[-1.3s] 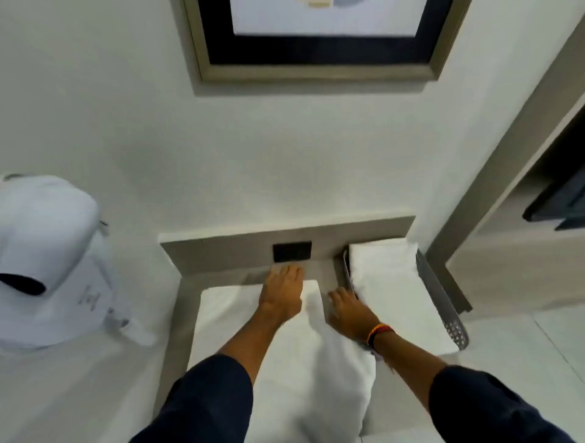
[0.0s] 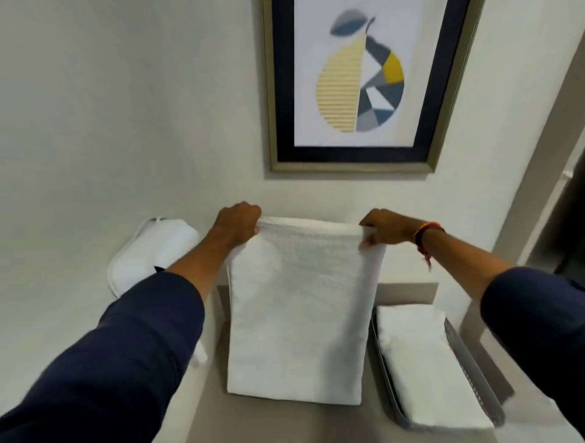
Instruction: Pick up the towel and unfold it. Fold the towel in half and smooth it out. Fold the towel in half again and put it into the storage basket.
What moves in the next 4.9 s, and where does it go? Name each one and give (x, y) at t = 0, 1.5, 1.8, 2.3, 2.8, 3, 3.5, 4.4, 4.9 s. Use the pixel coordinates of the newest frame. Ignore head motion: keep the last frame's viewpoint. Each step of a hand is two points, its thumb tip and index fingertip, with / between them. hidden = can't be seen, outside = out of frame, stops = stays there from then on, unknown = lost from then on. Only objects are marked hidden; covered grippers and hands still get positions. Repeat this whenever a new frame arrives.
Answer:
white towel: (302, 311) (303, 240) (318, 316) (319, 424) (317, 411) (317, 411) (310, 377) (313, 438) (315, 434)
left hand: (256, 229)/(253, 221) (242, 142)/(229, 137) (249, 296)/(250, 302) (264, 385)/(264, 385) (304, 375)/(294, 354) (316, 403)/(302, 378) (311, 379)/(300, 353) (269, 432)/(274, 426) (276, 405)/(271, 393)
right hand: (362, 250)/(367, 240) (378, 134)/(387, 133) (402, 271)/(407, 270) (388, 378)/(388, 375) (335, 368)/(338, 347) (328, 410)/(332, 383) (319, 384)/(327, 357) (371, 429)/(366, 436) (349, 396)/(347, 380)

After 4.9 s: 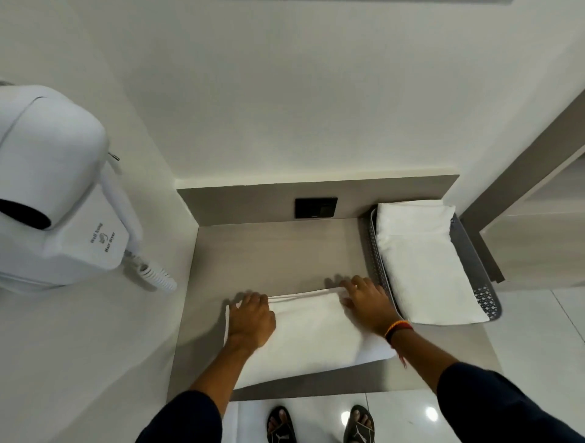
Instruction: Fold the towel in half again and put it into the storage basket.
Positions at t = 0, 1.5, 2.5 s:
white towel: (309, 336) (361, 332) (444, 279)
left hand: (266, 314)/(260, 302) (357, 320)/(333, 277) (439, 257)/(424, 234)
right hand: (345, 302)/(343, 284) (358, 313)/(366, 273) (444, 255)/(443, 232)

